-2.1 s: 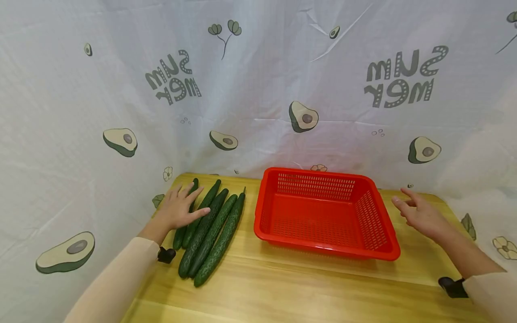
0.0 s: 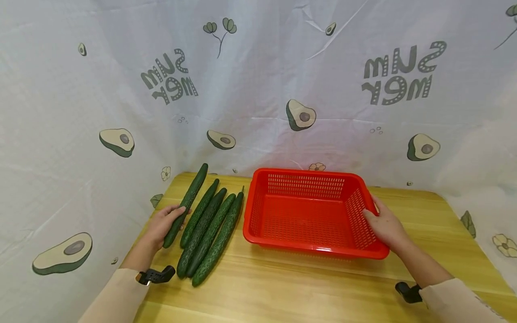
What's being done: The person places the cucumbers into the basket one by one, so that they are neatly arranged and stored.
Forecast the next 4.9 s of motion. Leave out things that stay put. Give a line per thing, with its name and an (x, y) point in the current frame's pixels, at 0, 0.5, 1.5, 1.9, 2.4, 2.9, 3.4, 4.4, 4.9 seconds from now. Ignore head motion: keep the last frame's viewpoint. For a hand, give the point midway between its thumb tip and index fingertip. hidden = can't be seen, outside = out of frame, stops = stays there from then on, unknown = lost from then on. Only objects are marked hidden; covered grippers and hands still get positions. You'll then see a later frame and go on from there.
green cucumber: (186, 205) (216, 200) (297, 219) (312, 229) (317, 241) (313, 243) (311, 243) stops
left hand: (193, 207) (219, 205) (289, 223) (307, 231) (311, 242) (307, 244) (305, 244) (258, 206) (200, 218)

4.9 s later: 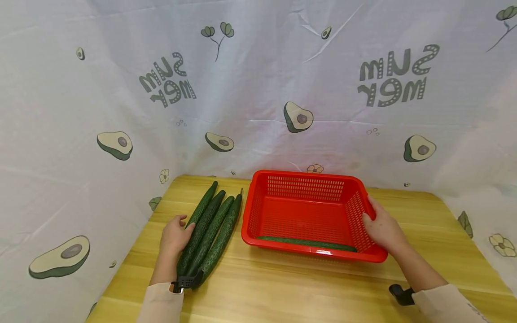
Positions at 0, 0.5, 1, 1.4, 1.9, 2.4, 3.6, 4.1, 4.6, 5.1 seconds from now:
green cucumber: (197, 214) (195, 213) (192, 211) (193, 208) (217, 201) (259, 213) (313, 226) (309, 233) stops
left hand: (198, 220) (194, 223) (190, 220) (190, 218) (210, 214) (251, 223) (302, 222) (298, 231) stops

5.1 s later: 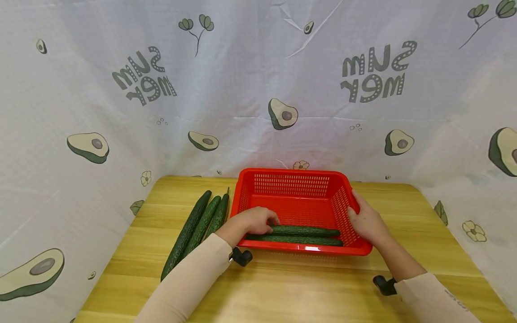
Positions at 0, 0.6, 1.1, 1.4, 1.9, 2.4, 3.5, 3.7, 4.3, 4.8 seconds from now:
thick dark green cucumber: (184, 234) (184, 234) (184, 234) (184, 234) (184, 234) (178, 233) (193, 211) (202, 205) (243, 205) (274, 205)
left hand: (286, 231) (287, 211) (221, 209) (192, 229) (187, 244) (178, 242) (198, 224) (206, 223) (236, 222) (262, 216)

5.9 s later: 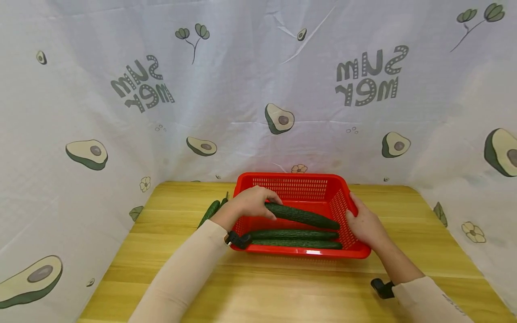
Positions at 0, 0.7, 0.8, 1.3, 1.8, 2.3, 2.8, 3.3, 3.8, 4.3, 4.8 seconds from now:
green cucumber: (208, 214) (208, 214) (208, 214) (208, 214) (208, 214) (208, 214) (208, 214) (208, 214) (208, 214) (186, 241) (186, 239)
left hand: (289, 215) (285, 219) (285, 218) (285, 220) (285, 221) (285, 223) (283, 214) (252, 205) (204, 232) (190, 247) (190, 247)

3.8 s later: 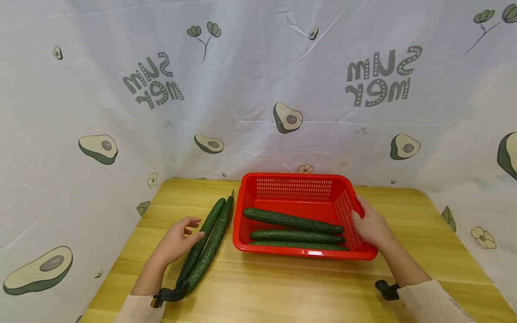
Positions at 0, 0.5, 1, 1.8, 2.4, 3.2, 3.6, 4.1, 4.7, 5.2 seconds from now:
green cucumber: (200, 242) (198, 236) (196, 235) (206, 214) (255, 196) (299, 203) (299, 209) (298, 211) stops
left hand: (211, 229) (197, 244) (197, 243) (204, 230) (246, 210) (292, 202) (297, 206) (294, 210) (290, 212) (289, 211)

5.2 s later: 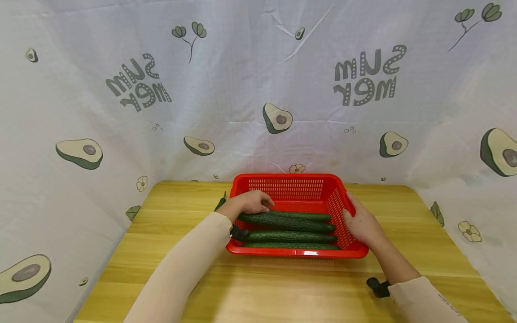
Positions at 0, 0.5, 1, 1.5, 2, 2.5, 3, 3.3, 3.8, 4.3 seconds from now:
long green cucumber with stem: (221, 204) (221, 204) (221, 204) (221, 204) (221, 204) (203, 248) (204, 243) (201, 241) (198, 218) (244, 203)
left hand: (281, 211) (282, 211) (283, 203) (240, 201) (208, 247) (203, 267) (199, 263) (197, 260) (192, 240) (225, 219)

